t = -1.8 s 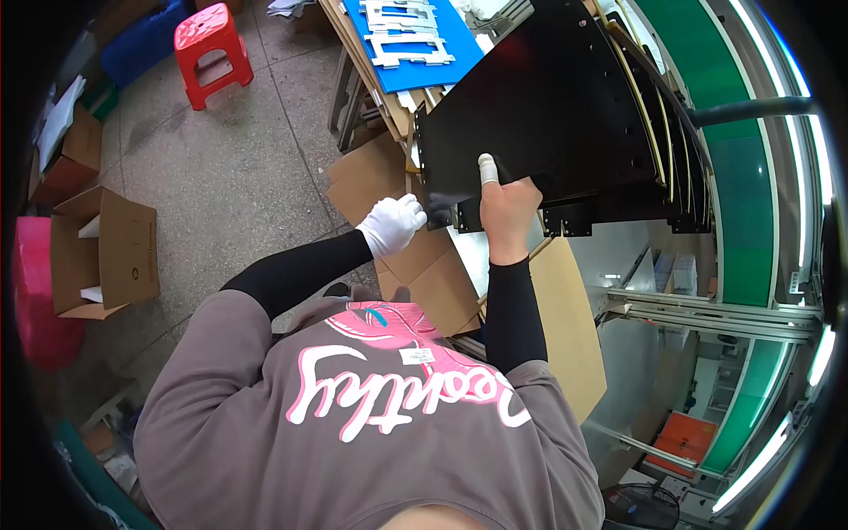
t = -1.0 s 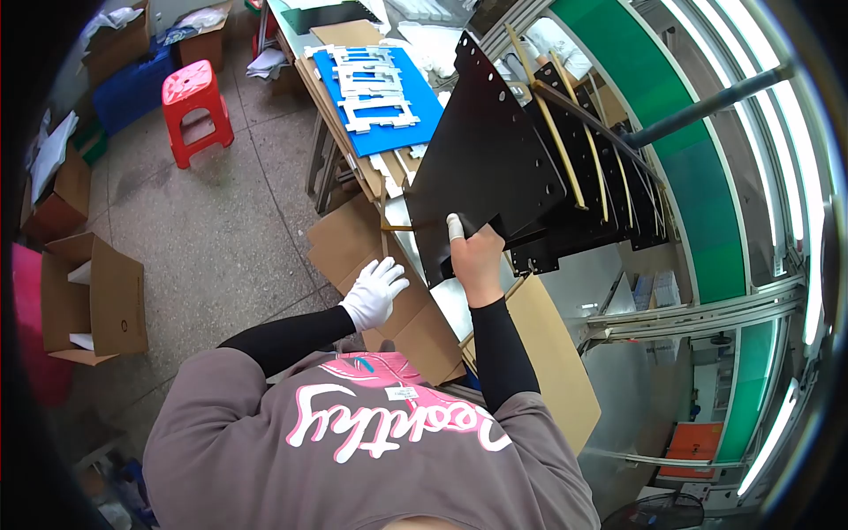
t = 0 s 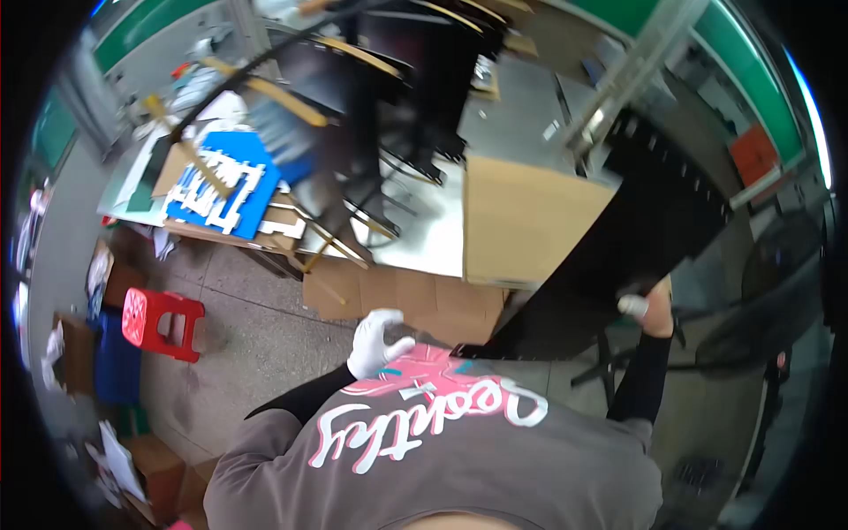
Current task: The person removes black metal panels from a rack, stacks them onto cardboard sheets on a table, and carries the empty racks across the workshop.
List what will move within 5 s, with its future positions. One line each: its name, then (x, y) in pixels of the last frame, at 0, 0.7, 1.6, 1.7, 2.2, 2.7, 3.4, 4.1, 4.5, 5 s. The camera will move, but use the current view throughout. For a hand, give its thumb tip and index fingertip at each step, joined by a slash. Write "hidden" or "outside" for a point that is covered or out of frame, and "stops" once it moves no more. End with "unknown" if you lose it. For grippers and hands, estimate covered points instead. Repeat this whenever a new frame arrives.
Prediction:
black perforated metal panel: (612, 252) (595, 254) (574, 224) (584, 221) (544, 211) (513, 220) (506, 201) stops
black perforated metal panel: (325, 166) (325, 166) (325, 166) (325, 166) (325, 166) (325, 166) (325, 166) (270, 120) (333, 139) (337, 143)
left hand: (412, 343)/(399, 317) (561, 264)/(554, 259) (541, 242)/(540, 244) (540, 244)/(540, 246) (509, 250)/(508, 255) (477, 262)/(470, 261) (295, 127)/(295, 138) (318, 107)/(306, 141) (319, 179)/(327, 178) (366, 270)/(355, 261)
right hand: (617, 305)/(624, 268) (643, 233)/(638, 227) (631, 245)/(615, 254) (627, 261)/(615, 267) (582, 272)/(575, 269) (553, 275)/(558, 275) (422, 224)/(413, 171) (325, 177)/(329, 160) (352, 143)/(357, 140) (346, 142)/(349, 142)

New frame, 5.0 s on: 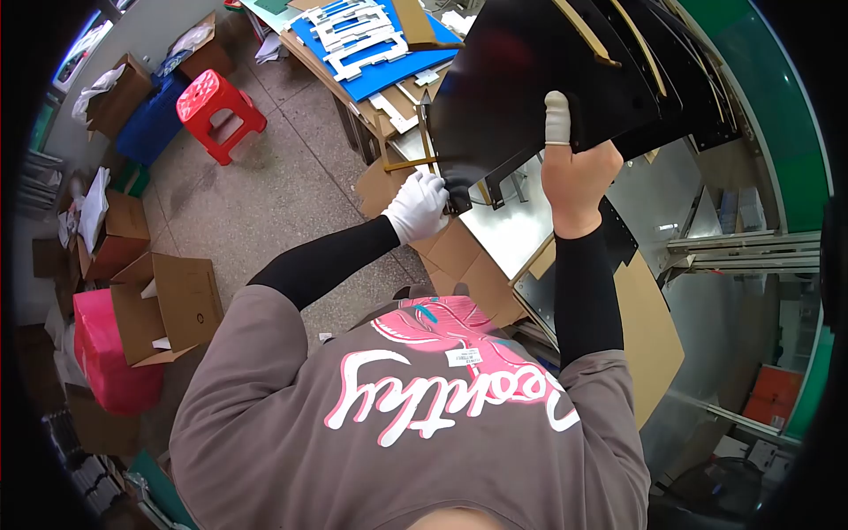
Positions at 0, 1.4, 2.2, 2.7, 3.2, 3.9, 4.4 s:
black perforated metal panel: (523, 86) (523, 92) (525, 86) (540, 83) (613, 175) (677, 362) (678, 371)
left hand: (444, 213)/(441, 197) (461, 212)/(451, 205) (456, 213)/(449, 204) (468, 224)/(468, 202) (473, 176)/(465, 154) (592, 336)/(579, 324) (599, 336)/(579, 325)
right hand: (553, 100)/(555, 102) (540, 105)/(547, 104) (544, 96)/(548, 99) (557, 111)/(563, 110) (640, 260)/(647, 260) (707, 401)/(713, 393) (709, 399)/(702, 399)

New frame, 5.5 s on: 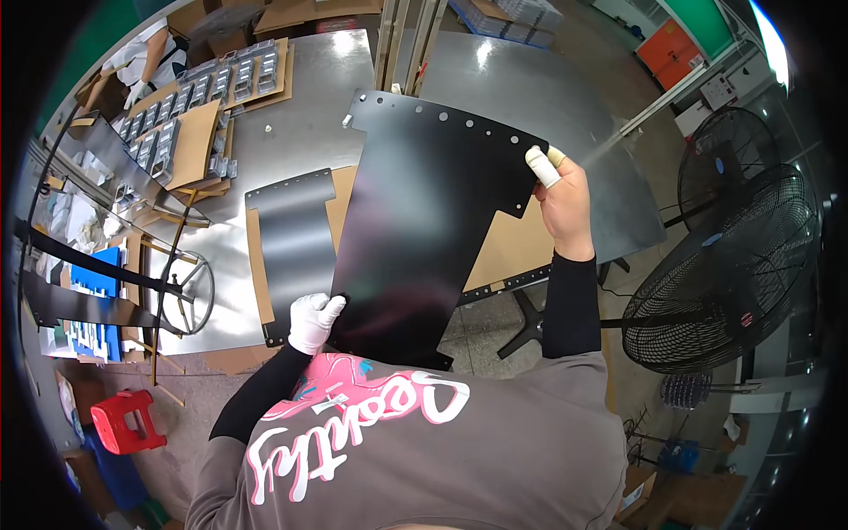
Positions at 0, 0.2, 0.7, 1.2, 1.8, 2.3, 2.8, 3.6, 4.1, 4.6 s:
black perforated metal panel: (417, 228) (412, 220) (387, 232) (389, 241) (415, 234) (411, 229) (331, 226) stops
black perforated metal panel: (86, 307) (86, 307) (86, 307) (86, 307) (86, 307) (86, 307) (86, 307) (93, 237) (114, 235) (131, 235)
left hand: (344, 299)/(318, 316) (347, 296)/(335, 303) (346, 267)/(333, 290) (357, 279)/(350, 295) (294, 349)/(277, 315) (269, 341)/(252, 323) unknown
right hand: (533, 154)/(520, 152) (522, 167)/(512, 155) (458, 286)/(436, 288) (455, 291)/(447, 286) (476, 288)/(470, 283) (467, 283)/(478, 287) (167, 309)/(158, 276) (90, 324)/(97, 315) (86, 299)/(101, 292) (82, 307)/(102, 303)

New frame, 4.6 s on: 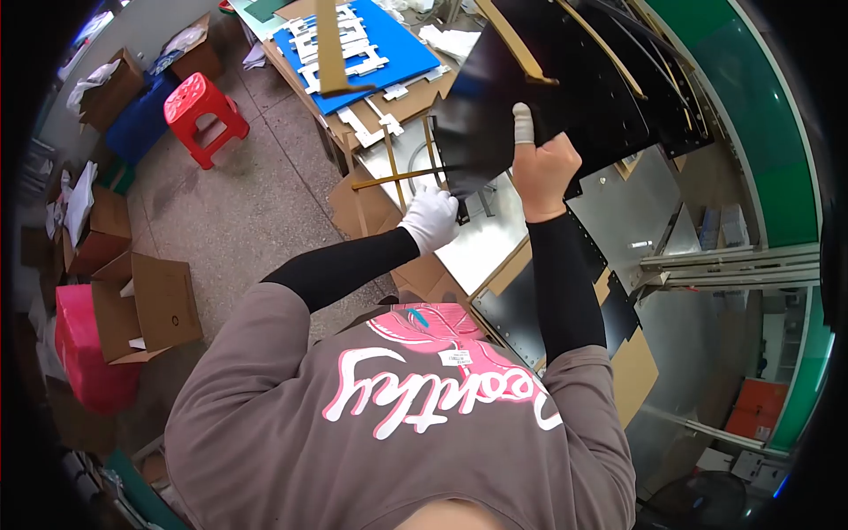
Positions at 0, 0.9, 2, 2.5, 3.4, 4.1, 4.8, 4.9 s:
black perforated metal panel: (510, 106) (491, 111) (561, 138) (635, 280) (662, 375) (641, 368) (634, 388) (631, 393)
left hand: (456, 226)/(449, 210) (452, 221)/(446, 216) (459, 219)/(452, 199) (512, 248)/(516, 227) (602, 323)/(584, 325) (610, 341)/(594, 346) (619, 373)/(607, 377) (614, 370)/(602, 376)
right hand: (516, 115)/(537, 156) (520, 102)/(532, 122) (570, 164)/(579, 163) (626, 320)/(635, 316) (668, 392)/(664, 390) (631, 437)/(620, 417) (616, 440)/(621, 434) (618, 445)/(623, 440)

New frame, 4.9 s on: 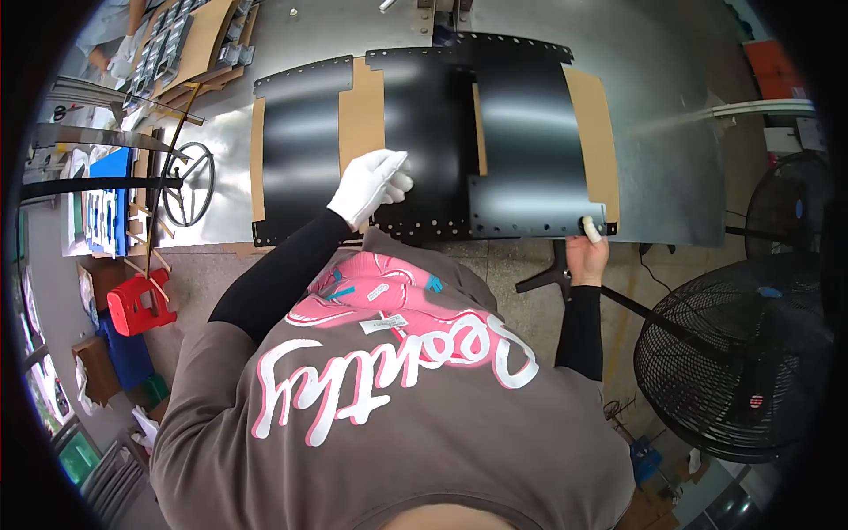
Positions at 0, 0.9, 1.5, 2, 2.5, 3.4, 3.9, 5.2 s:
black perforated metal panel: (527, 139) (558, 141) (553, 143) (516, 123) stops
black perforated metal panel: (93, 136) (93, 136) (93, 136) (93, 136) (90, 103) (80, 143) (83, 119) (131, 96)
left hand: (403, 155)/(406, 174) (339, 195)/(344, 205) (324, 202)/(326, 209) (54, 196)/(59, 192) unknown
right hand: (592, 222)/(595, 208) (599, 219)/(598, 211) (584, 219)/(592, 237) (263, 122)/(266, 103) (100, 157)/(113, 137) (85, 161)/(98, 153) (87, 165)/(96, 160) (83, 158)/(100, 148)

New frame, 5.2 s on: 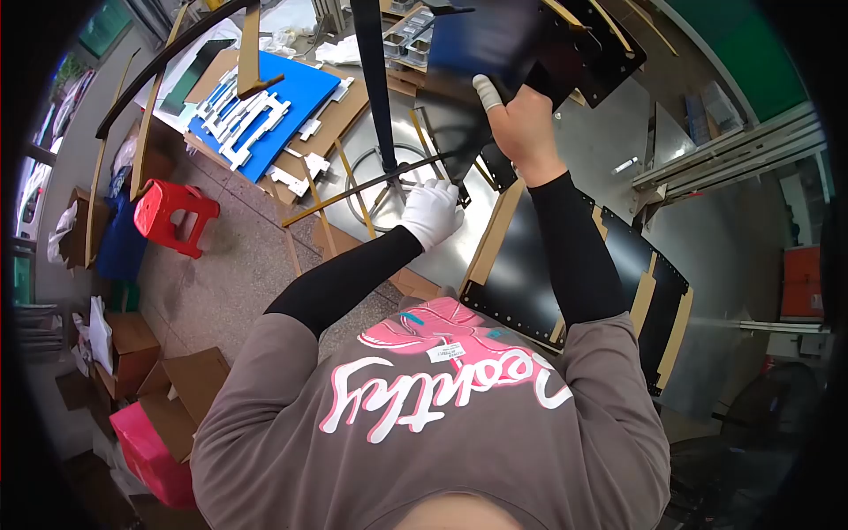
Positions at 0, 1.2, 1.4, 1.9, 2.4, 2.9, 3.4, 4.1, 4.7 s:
black perforated metal panel: (484, 73) (478, 74) (478, 72) (479, 72) (487, 62) (540, 122) (613, 263) (604, 407) (361, 460)
left hand: (459, 203)/(452, 196) (462, 195)/(450, 190) (461, 197)/(450, 192) (455, 207)/(448, 197) (467, 229)/(464, 206) (463, 237)/(455, 210) (483, 256)/(468, 220) (517, 396)/(497, 384) (341, 457)/(344, 454)
right hand: (477, 86)/(499, 108) (477, 68)/(502, 80) (475, 79)/(501, 94) (472, 87)/(499, 106) (491, 97)/(506, 106) (545, 183)/(550, 182) (607, 319)/(614, 316) (610, 440)/(618, 429) (423, 428)/(417, 397)

